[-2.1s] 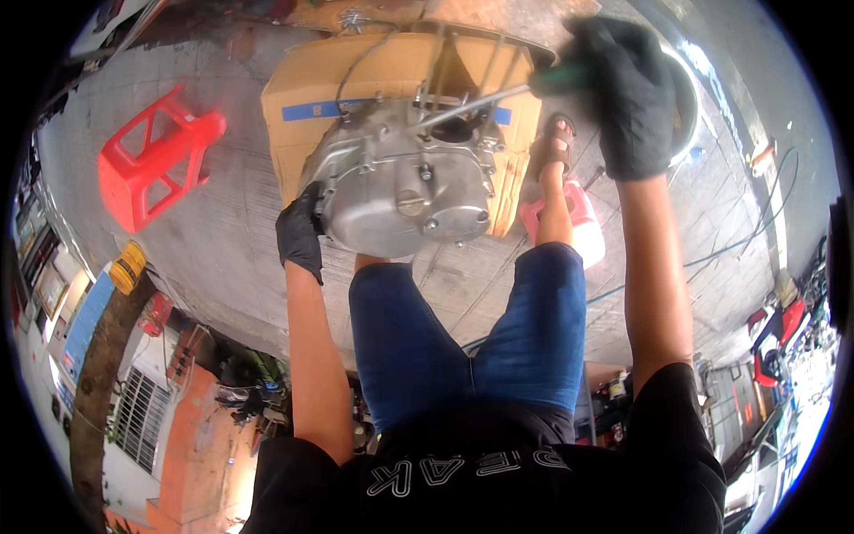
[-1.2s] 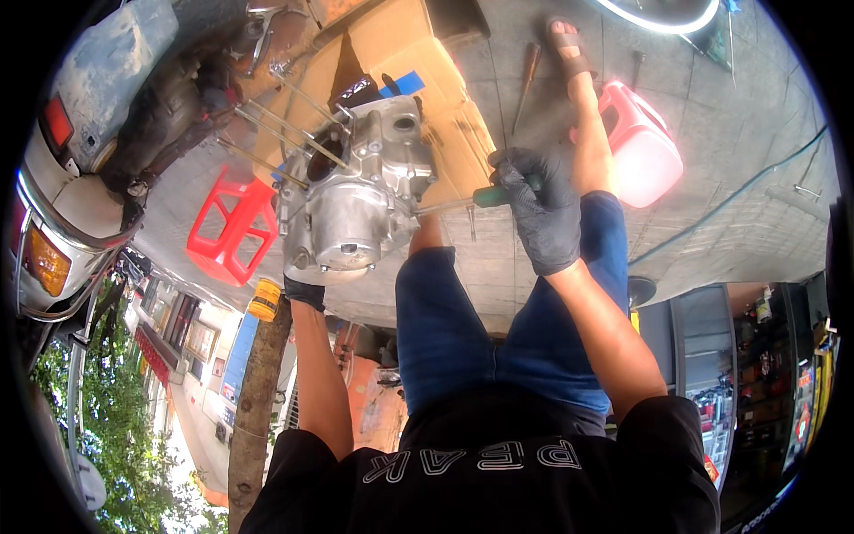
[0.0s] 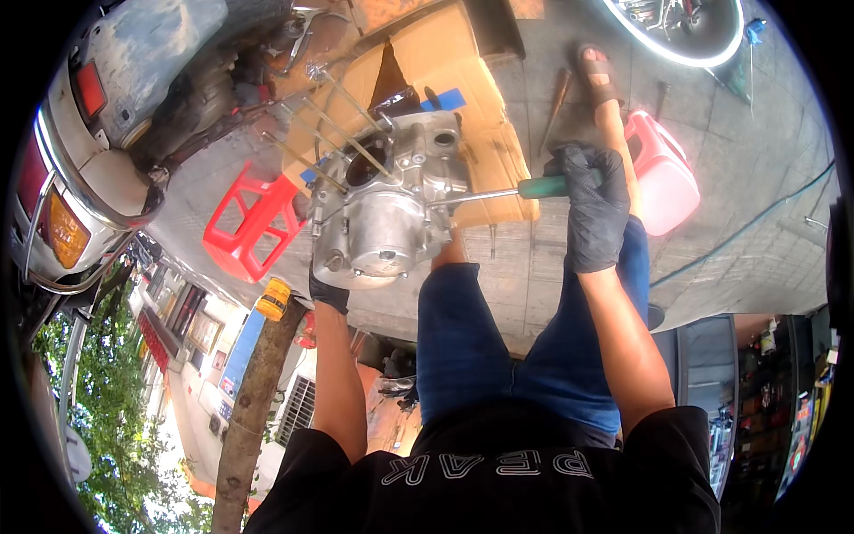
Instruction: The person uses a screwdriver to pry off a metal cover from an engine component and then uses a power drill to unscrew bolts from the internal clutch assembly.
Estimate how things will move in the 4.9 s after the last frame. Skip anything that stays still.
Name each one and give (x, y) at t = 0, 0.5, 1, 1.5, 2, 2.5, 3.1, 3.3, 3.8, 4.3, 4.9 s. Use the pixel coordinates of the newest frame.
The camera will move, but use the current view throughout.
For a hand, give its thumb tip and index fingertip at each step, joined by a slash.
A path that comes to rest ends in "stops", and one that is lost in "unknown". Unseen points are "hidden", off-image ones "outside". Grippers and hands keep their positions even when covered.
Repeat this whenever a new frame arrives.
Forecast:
green-handled screwdriver: (522, 190) (524, 199) (512, 208) (508, 170) (515, 173) (507, 172) (503, 160) (503, 166) (508, 155) (673, 127) (618, 68)
left hand: (334, 242)/(333, 226) (337, 247)/(327, 227) (332, 247)/(331, 229) (321, 249)/(331, 235) (321, 249)/(334, 236) (323, 250)/(336, 238) (324, 249)/(338, 238) (324, 251)/(338, 240) (324, 242)/(339, 232) (325, 230)/(341, 221) (337, 219)/(351, 212)
right hand: (568, 152)/(565, 155) (575, 163)/(570, 171) (557, 174)/(557, 179) (536, 110)/(534, 122) (550, 118)/(553, 132) (537, 106)/(541, 121) (527, 96)/(528, 108) (522, 105)/(522, 118) (524, 102)/(518, 108) (703, 111)/(702, 117) (429, 187)/(433, 173)

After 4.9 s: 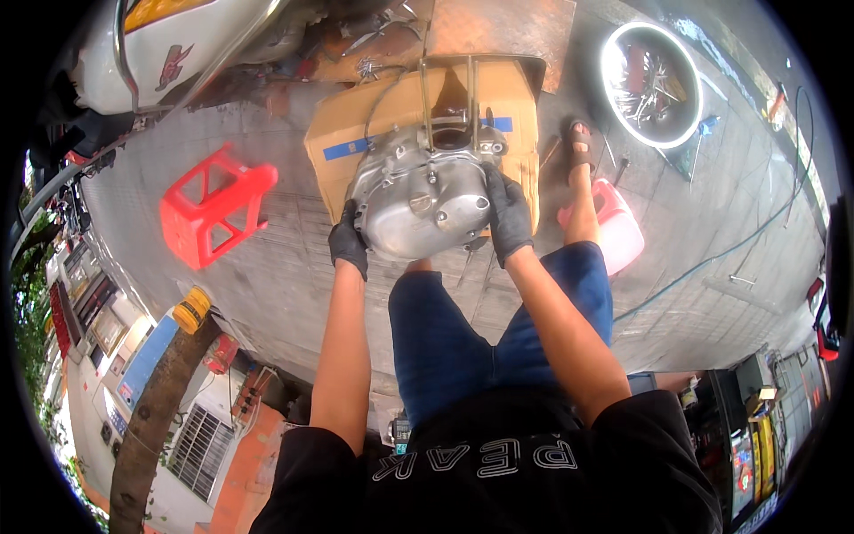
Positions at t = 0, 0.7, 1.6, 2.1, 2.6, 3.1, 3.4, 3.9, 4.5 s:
silver metal engine cover: (424, 211) (424, 213) (421, 221) (419, 225) (421, 257) (461, 280) (511, 295) (493, 303) (495, 305)
left hand: (349, 202)/(359, 202) (349, 208)/(364, 215) (352, 221)/(357, 224) (350, 227)/(357, 232) (339, 257)/(348, 248) (357, 298)/(360, 280) (404, 324)/(403, 308) (427, 347)/(430, 321) (455, 334)/(442, 304)
right hand: (490, 174)/(485, 170) (493, 156)/(487, 163) (503, 174)/(493, 167) (504, 169)/(492, 177) (514, 201)/(504, 205) (530, 207)/(522, 215) (550, 205)/(553, 217) (559, 189)/(533, 189) (539, 210)/(514, 213)

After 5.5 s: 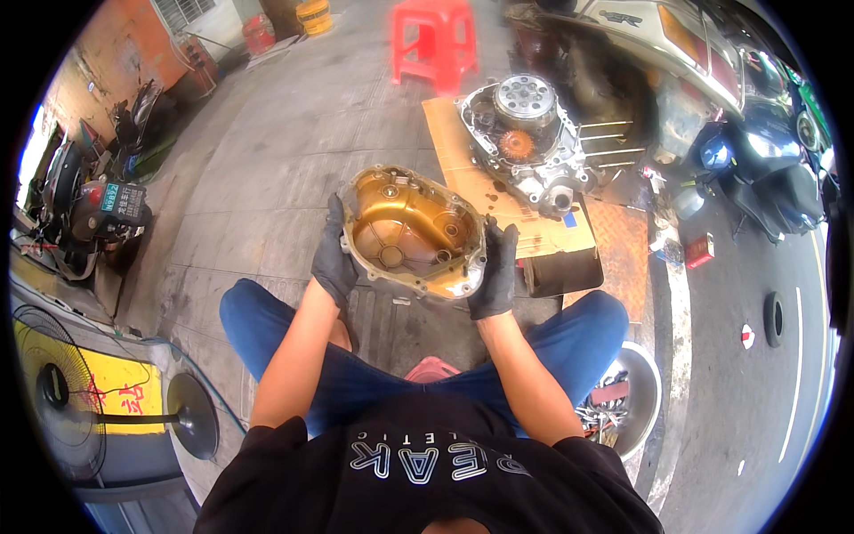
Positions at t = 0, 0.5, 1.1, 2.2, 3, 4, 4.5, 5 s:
silver metal engine cover: (414, 234) (410, 235) (339, 179) (305, 280) (321, 285) (302, 267) stops
left hand: (334, 197)/(380, 197) (351, 195)/(387, 200) (280, 144)/(312, 146) (277, 274)/(284, 269) (295, 272)/(301, 274) (279, 161)/(293, 155) (389, 225)/(404, 207) (370, 151)/(377, 145)
right hand: (515, 230)/(480, 214) (503, 231)/(469, 217) (446, 246)/(429, 250) (501, 355)/(500, 360) (519, 374)/(519, 373) (412, 283)/(422, 261) (358, 221)/(358, 190) (439, 283)/(446, 280)

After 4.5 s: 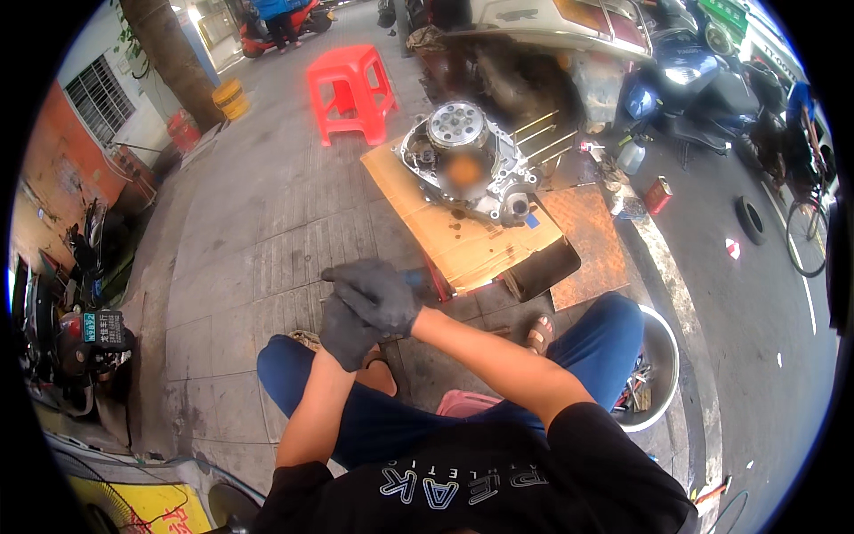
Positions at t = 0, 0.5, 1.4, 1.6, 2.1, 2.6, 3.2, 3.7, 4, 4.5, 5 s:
long steel socket extension bar: (352, 298) (352, 298) (380, 286) (340, 323) (389, 345) hidden hidden (419, 360) stops
left hand: (373, 289)/(380, 268) (329, 225)/(333, 217) (378, 291)/(373, 293) (381, 352)/(379, 344) (389, 386)/(387, 382) (371, 331)/(370, 331) (393, 320)/(393, 325) (334, 250)/(337, 250) (213, 354)/(220, 347) (383, 468)/(388, 468) (375, 447)/(381, 449)
right hand: (343, 295)/(332, 266) (431, 323)/(436, 318) (456, 340)/(461, 343) (417, 344)/(422, 346) (685, 335)/(676, 329) (566, 400)/(557, 416) (555, 427)/(544, 438) (571, 421)/(568, 428) (581, 396)/(581, 401) (607, 358)/(611, 360) (633, 341)/(633, 340)

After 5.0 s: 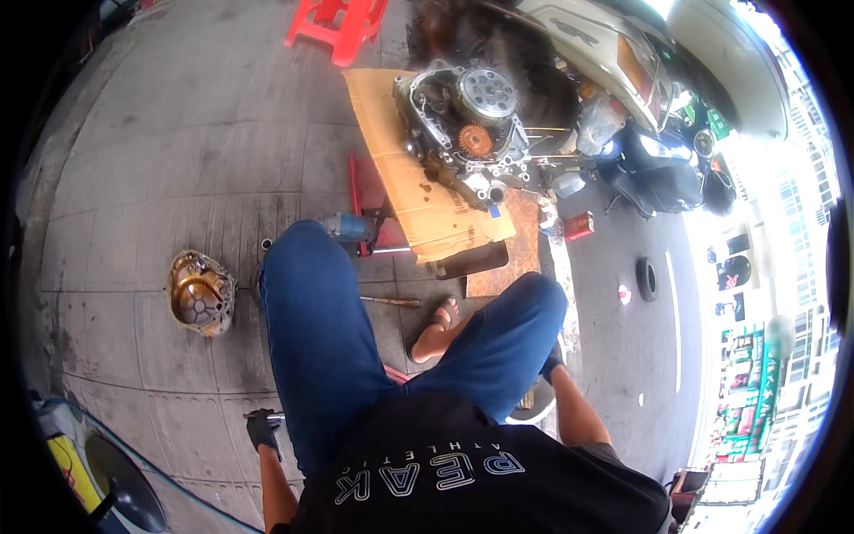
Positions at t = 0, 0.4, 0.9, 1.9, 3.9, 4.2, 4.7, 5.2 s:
blue cordless impact drill: (347, 228) (347, 228) (347, 228) (347, 228) (380, 311) (391, 316) (416, 315) (497, 296)
chrome deep socket: (267, 415) (163, 301) (391, 280) (289, 191) hidden hidden (185, 392) (401, 159)
left hand: (260, 406)/(264, 407) (87, 224)/(108, 275) (367, 168)/(355, 216) (299, 163)/(294, 174) (283, 370)/(290, 370) (294, 383)/(299, 382) (178, 390)/(185, 384) (450, 173)/(464, 214)
right hand: (532, 345)/(529, 343) (578, 226)/(556, 229) (389, 310)/(370, 309) (334, 311)/(338, 313) (382, 329)/(377, 318) (394, 338)/(386, 323) (395, 329)/(383, 315) (420, 304)/(435, 275)

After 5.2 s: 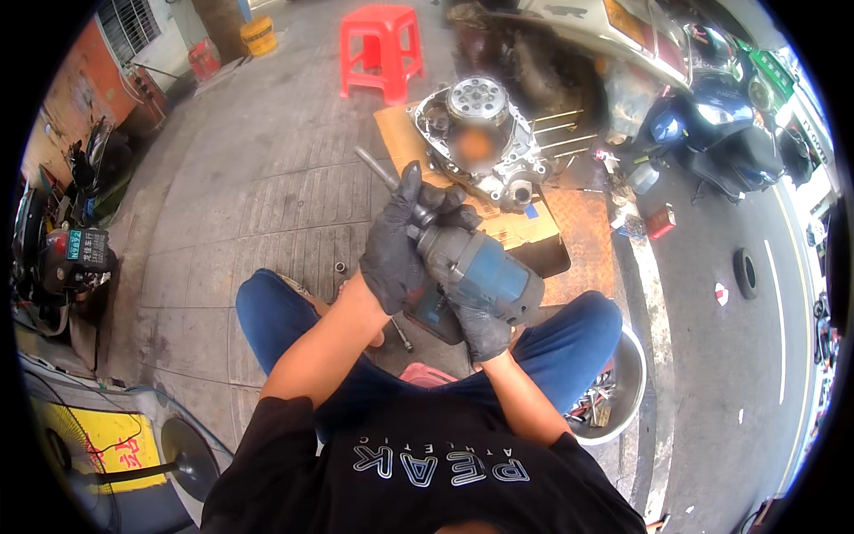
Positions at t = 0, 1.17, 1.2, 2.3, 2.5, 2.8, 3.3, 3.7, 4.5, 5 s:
blue cordless impact drill: (480, 276) (578, 221) (583, 219) (613, 239) (603, 237) (598, 231) (581, 223) (579, 221) (571, 226) (570, 165)
chrome deep socket: (376, 168) (513, 122) (517, 118) (567, 159) (556, 153) (543, 148) (529, 148) (517, 144) (502, 140) (493, 112)
left hand: (394, 167)/(416, 198) (553, 138)/(577, 163) (551, 146)/(569, 163) (401, 101)/(401, 102) (372, 128)/(369, 126) (388, 167)/(387, 154) (430, 128)/(419, 127) (429, 123)/(418, 126) (445, 216)/(436, 218) (425, 160)/(423, 136)
right hand: (443, 298)/(456, 270) (572, 245)/(568, 225) (576, 242)/(571, 221) (602, 271)/(599, 249) (597, 265)/(594, 244) (587, 257)/(586, 235) (573, 244)/(574, 224) (569, 245)/(570, 226) (553, 242)/(556, 225) (545, 177)/(551, 167)

